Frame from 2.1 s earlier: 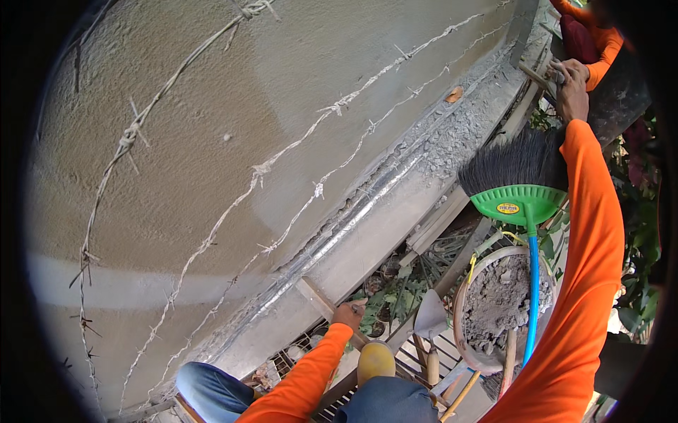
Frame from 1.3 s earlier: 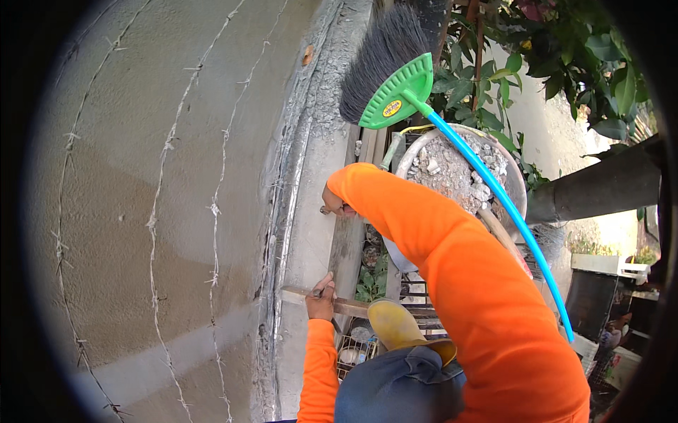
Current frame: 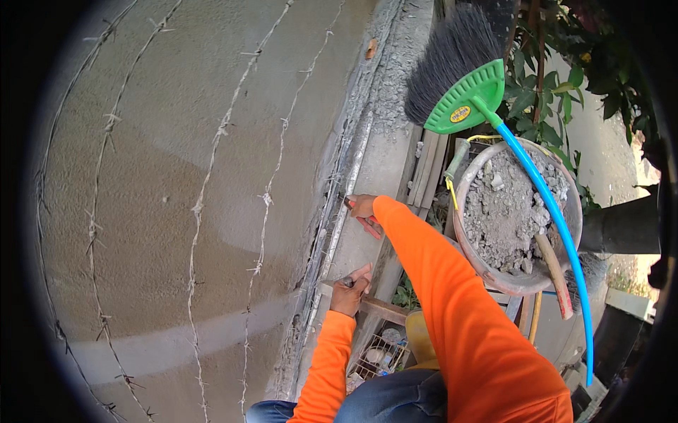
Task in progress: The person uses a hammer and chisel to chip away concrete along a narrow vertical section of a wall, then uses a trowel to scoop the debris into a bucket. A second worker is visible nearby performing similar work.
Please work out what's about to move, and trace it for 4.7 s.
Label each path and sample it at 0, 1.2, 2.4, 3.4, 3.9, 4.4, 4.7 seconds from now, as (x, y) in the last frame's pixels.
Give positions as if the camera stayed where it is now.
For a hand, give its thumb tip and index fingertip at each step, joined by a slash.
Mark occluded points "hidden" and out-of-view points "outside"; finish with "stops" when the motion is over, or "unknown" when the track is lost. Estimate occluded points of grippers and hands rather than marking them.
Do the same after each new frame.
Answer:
red-handled pincers: (362, 216) (367, 209) (361, 211) (414, 255) (443, 248) (558, 140) (549, 67)
steel chisel: (353, 286) (370, 272) (357, 285) (350, 307) (357, 311) (338, 292) (326, 287)
left hand: (367, 277)/(370, 266) (380, 272)/(383, 259) (371, 280)/(373, 268) (366, 303)/(372, 297) (391, 301)/(389, 291) (355, 278)/(354, 271) (335, 277)/(332, 268)
right hand: (355, 215)/(355, 213) (369, 207)/(362, 201) (355, 223)/(362, 227) (401, 291)/(409, 273) (414, 285)/(427, 285) (544, 157)/(558, 152) (524, 86)/(535, 92)

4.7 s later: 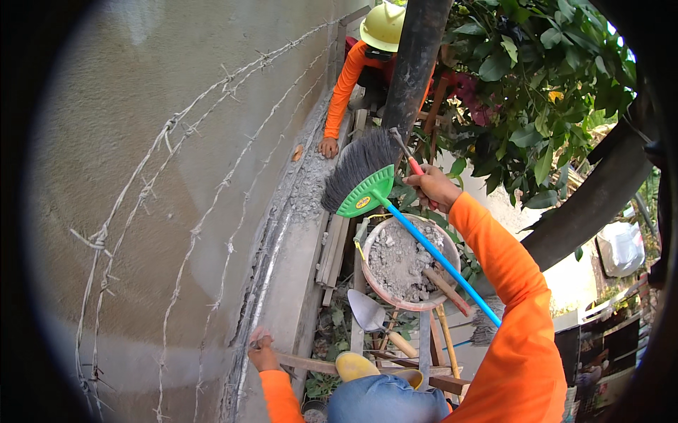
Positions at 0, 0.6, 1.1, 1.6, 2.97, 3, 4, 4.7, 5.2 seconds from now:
red-handled pincers: (413, 164) (362, 112) (314, 6) (292, 67) (288, 80) stops
green broom with blue handle: (376, 195) (376, 195) (376, 195) (376, 195) (301, 331) (305, 337) (320, 302) (324, 257) (331, 293)
steel chisel: (257, 345) (289, 368) (287, 363) (280, 368) outside outside outside hidden hidden
left hand: (266, 335)/(261, 328) (264, 357)/(267, 355) (267, 347)/(271, 354) (262, 355)/(266, 353) outside outside outside outside/(252, 422) outside
right hand: (406, 178)/(413, 181) (351, 119)/(353, 120) (298, 14)/(300, 16) (296, 56)/(299, 74) (405, 312)/(398, 308) (400, 323)/(391, 319) (379, 317)/(370, 304) (334, 276)/(335, 276) (367, 335)/(358, 315)

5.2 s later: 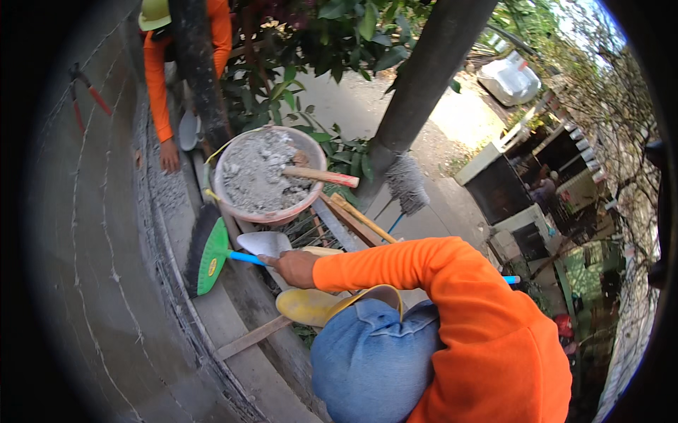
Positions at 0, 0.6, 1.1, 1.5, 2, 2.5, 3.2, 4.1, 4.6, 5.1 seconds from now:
green broom with blue handle: (219, 253) (208, 223) (187, 212) (140, 137) (209, 242) (174, 145) (207, 206) (278, 420) outside outside
right hand: (284, 268)/(264, 256) (262, 243)/(247, 231) (257, 246)/(232, 225) (245, 189)/(215, 159) (326, 144)/(281, 134) (217, 114)/(216, 114) (214, 185)/(211, 182) (245, 359)/(240, 353) (306, 408)/(291, 404) (382, 398)/(380, 402)

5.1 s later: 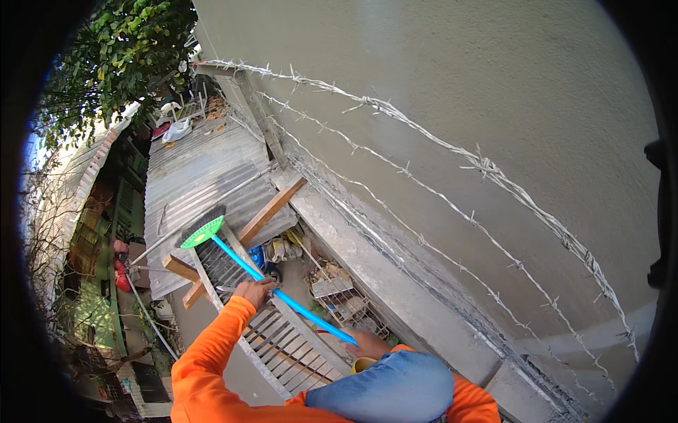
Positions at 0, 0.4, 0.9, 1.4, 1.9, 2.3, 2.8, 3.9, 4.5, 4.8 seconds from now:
steel chisel: hidden hidden hidden hidden (522, 354) (540, 422) outside hidden (515, 422) (546, 403)
wooden-handled hammer: hidden hidden hidden hidden hidden hidden outside outside outside (549, 409)
left hand: (266, 296)/(275, 288) (335, 285)/(336, 283) (459, 320)/(457, 317) (495, 334)/(492, 328) (513, 372)/(510, 368) outside outside outside outside (543, 417)/(541, 412)
right hand: (358, 366)/(355, 356) (417, 369)/(418, 361) unknown

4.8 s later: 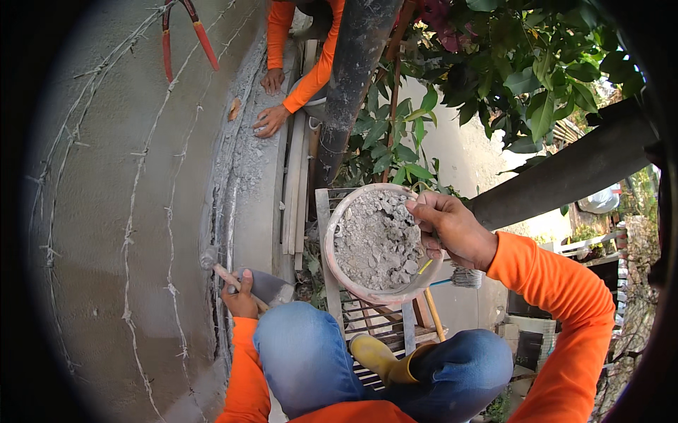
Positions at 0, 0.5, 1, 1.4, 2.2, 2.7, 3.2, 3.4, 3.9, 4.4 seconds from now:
steel chisel: (232, 289) (225, 271) (230, 294) (226, 303) (229, 317) (224, 318) (229, 312) (231, 284) (275, 219) (258, 232)
wooden-handled hammer: (233, 282) (227, 266) (237, 288) (236, 300) (239, 313) (226, 309) (239, 310) (246, 290) (299, 236) (274, 249)
pink bucket full of rubble: (382, 243) (387, 238) (394, 215) (408, 169) (411, 161) (422, 131) (405, 121) (397, 110) (396, 74) (396, 74)
wooden-handled trowel: (269, 289) (261, 267) (262, 275) (265, 283) (267, 303) (263, 304) (266, 295) (275, 279) (323, 224) (373, 269)
left hand: (247, 271)/(245, 274) (240, 250)/(235, 253) (250, 273)/(244, 273) (244, 281)/(242, 286) (253, 301)/(239, 315) (245, 302)/(242, 302) (253, 296)/(248, 299) (256, 271)/(252, 275) (294, 201)/(296, 209) (275, 221)/(277, 225)
right hand: (410, 205)/(422, 218) (421, 206)/(435, 216) (434, 150)/(451, 162) (462, 106)/(475, 120) (454, 90)/(470, 107) (446, 73)/(456, 80) (428, 68)/(438, 75) (415, 71)/(420, 73) (345, 248)/(342, 250) (380, 289)/(391, 285)

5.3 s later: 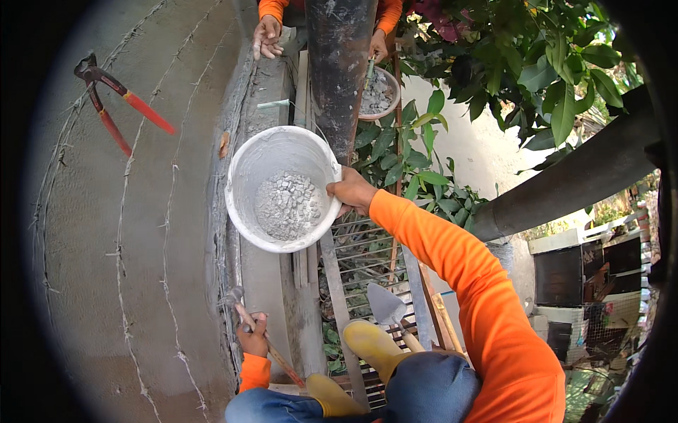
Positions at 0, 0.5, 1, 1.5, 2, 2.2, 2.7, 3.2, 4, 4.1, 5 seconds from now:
steel chisel: (247, 328) (267, 313) (277, 286) (274, 301) (254, 312) (254, 315) (239, 311) (278, 255) (278, 270) (279, 270) (260, 246)
wooden-handled hammer: (261, 336) (279, 325) (294, 301) (288, 319) (266, 329) (263, 331) (252, 332) (293, 268) (295, 263) (295, 263) (311, 265)
white plastic bucket: (283, 189) (391, 215) stops
wooden-handled trowel: (386, 306) (386, 306) (386, 306) (386, 306) (387, 301) (356, 305) (340, 285) (357, 284) stops
left hand: (263, 315)/(264, 317) (282, 303)/(286, 305) (292, 273)/(296, 276) (284, 292)/(289, 293) (270, 305)/(271, 313) (269, 309)/(268, 320) (260, 301)/(263, 308) (290, 240)/(293, 253) (267, 257)/(269, 257) (270, 258)/(272, 258) (257, 240)/(259, 235)
right hand: (328, 189)/(325, 177) (436, 207)/(427, 186) (350, 317)/(343, 296) (412, 334)/(416, 316) (411, 348)/(416, 331) (401, 343)/(404, 325) (379, 318)/(382, 307) (320, 310)/(319, 299) (304, 292)/(310, 285) (304, 292)/(310, 285) (320, 295)/(327, 298)

